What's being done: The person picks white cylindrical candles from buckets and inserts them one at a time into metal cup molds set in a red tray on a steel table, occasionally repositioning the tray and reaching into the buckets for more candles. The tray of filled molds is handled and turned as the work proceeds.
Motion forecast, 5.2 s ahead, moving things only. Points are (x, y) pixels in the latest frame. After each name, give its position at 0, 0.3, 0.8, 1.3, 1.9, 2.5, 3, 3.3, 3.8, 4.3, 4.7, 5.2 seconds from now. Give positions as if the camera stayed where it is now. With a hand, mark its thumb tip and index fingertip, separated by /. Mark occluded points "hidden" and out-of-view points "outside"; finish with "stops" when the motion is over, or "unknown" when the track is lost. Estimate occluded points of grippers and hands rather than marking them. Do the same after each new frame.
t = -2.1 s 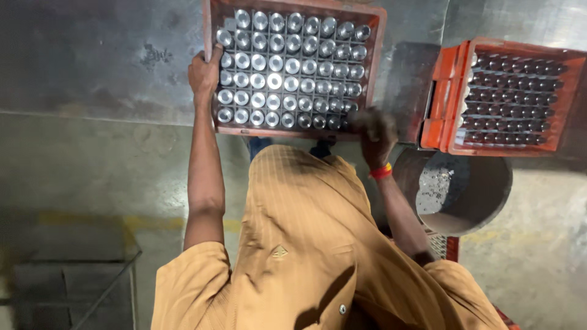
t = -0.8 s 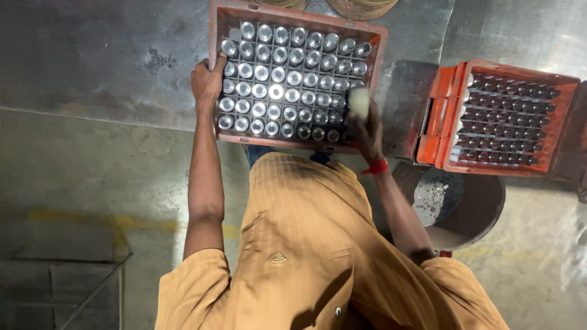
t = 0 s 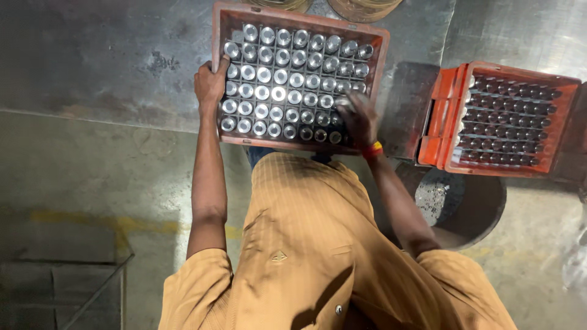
off-white cylindrical candle: (351, 106) (354, 109) (366, 107) (367, 75) (370, 69) (376, 51) (346, 23) (337, 40) (348, 63) (344, 83) (347, 94) (339, 110)
right hand: (348, 103)/(359, 87) (354, 106)/(362, 92) (363, 101)/(374, 88) (364, 80)/(371, 69) (369, 64)/(384, 44) (376, 42)/(396, 19) (329, 34)/(344, 8) (326, 44)/(338, 20) (338, 67)/(351, 49) (338, 85)/(346, 71) (338, 99)/(350, 82) (327, 118)/(335, 106)

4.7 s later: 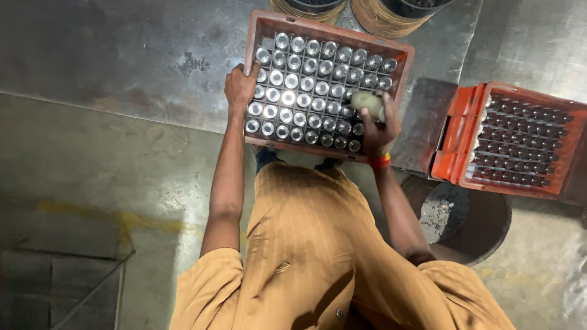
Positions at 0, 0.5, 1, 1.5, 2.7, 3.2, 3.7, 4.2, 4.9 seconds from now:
off-white cylindrical candle: (369, 105) (359, 120) (341, 140) (321, 140) (318, 94) (326, 80) (349, 63) (345, 59) (350, 34)
left hand: (260, 61)/(248, 70) (260, 59)/(248, 69) (261, 60)/(248, 68) (263, 59)/(251, 69) (271, 68)/(256, 73) (238, 110)/(229, 100) (234, 111)/(228, 105) stops
right hand: (359, 109)/(373, 94) (347, 127)/(356, 116) (338, 150)/(344, 140) (318, 146)/(320, 137) (314, 101)/(321, 84) (321, 83)/(332, 66) (336, 69)/(347, 53) (341, 57)/(355, 38) (338, 40)/(353, 19)

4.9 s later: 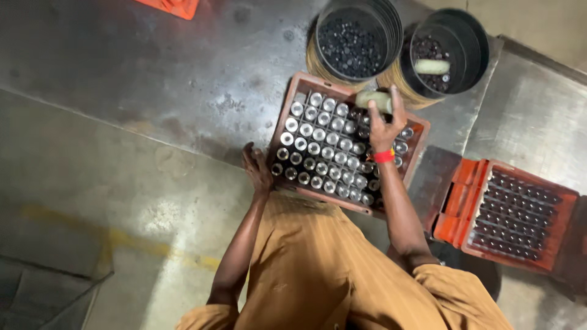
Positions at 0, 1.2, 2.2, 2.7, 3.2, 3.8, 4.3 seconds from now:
off-white cylindrical candle: (375, 101) (331, 97) (323, 126) (312, 143) (316, 156) (318, 145) (314, 172)
left hand: (258, 150)/(252, 143) (262, 149)/(259, 142) (264, 150)/(261, 142) (264, 150)/(262, 143) (267, 149)/(265, 144) stops
right hand: (363, 104)/(379, 90) (318, 100)/(327, 82) (314, 129)/(321, 114) (309, 145)/(316, 131) (310, 159)/(317, 147) (311, 150)/(319, 138) (305, 181)/(312, 169)

